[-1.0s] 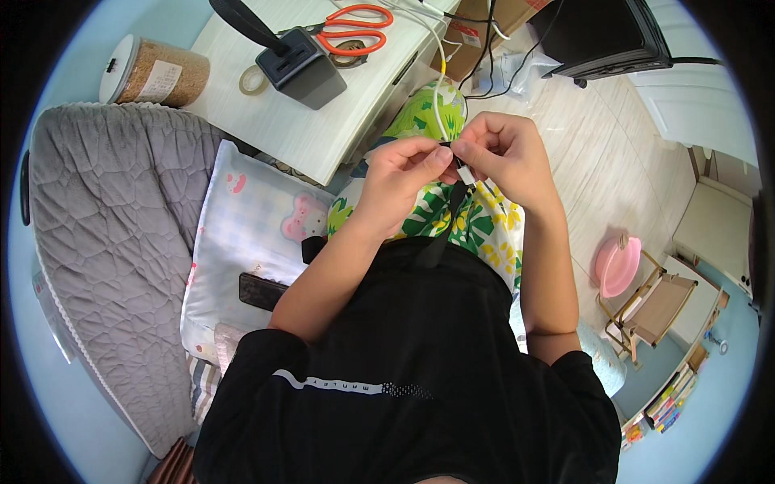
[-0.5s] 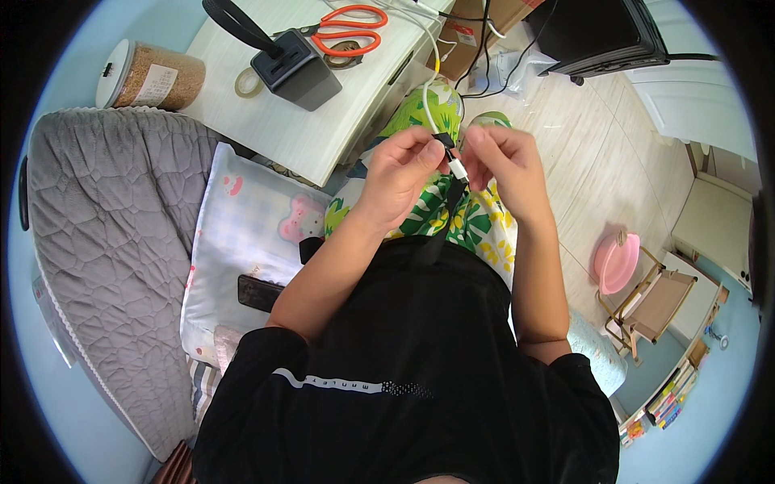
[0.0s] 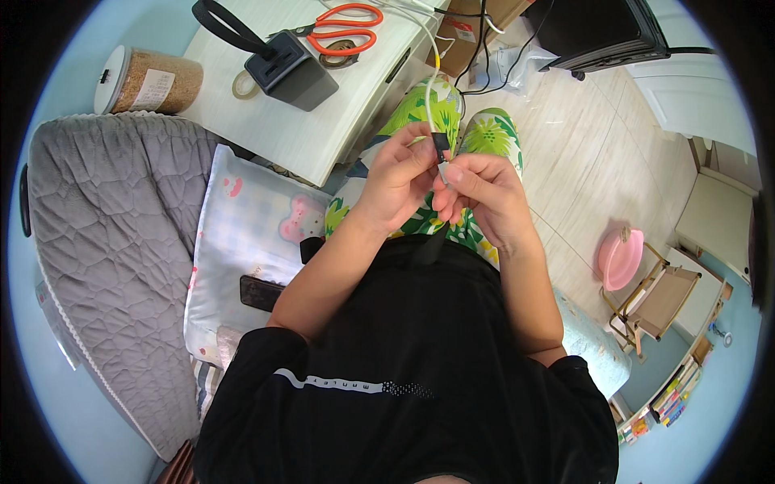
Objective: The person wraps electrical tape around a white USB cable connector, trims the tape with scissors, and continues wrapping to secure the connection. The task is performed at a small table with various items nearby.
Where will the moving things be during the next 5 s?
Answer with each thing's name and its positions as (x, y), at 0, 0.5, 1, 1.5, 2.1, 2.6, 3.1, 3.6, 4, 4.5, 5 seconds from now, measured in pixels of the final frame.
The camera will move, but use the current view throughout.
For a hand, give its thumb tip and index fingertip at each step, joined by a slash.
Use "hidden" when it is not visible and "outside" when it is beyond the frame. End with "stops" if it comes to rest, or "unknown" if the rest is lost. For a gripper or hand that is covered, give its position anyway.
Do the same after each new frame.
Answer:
white USB cable: (429, 109) (420, 114) (424, 111) (413, 108) (413, 109) (417, 108) (410, 107) (429, 108) (435, 106) (426, 107) (427, 107)
piece of black electrical tape: (441, 143) (429, 149) (434, 149) (428, 149) (424, 152) (429, 157) (426, 162) (438, 146) stops
left hand: (421, 137)/(437, 142) (417, 143)/(432, 150) (418, 137)/(439, 148) (412, 138)/(428, 136) (406, 139)/(430, 128) (421, 140)/(435, 128) (427, 139)/(438, 145) (423, 124)/(444, 134) (427, 122)/(453, 134) (421, 129)/(448, 135) (416, 119)/(448, 130)
right hand: (451, 166)/(441, 185) (435, 174)/(437, 188) (441, 169)/(439, 187) (441, 169)/(438, 185) (424, 181)/(439, 186) (426, 177)/(441, 185) (427, 172)/(433, 177) (448, 153)/(433, 163) (454, 143)/(439, 153) (448, 145)/(431, 160) (451, 142)/(432, 156)

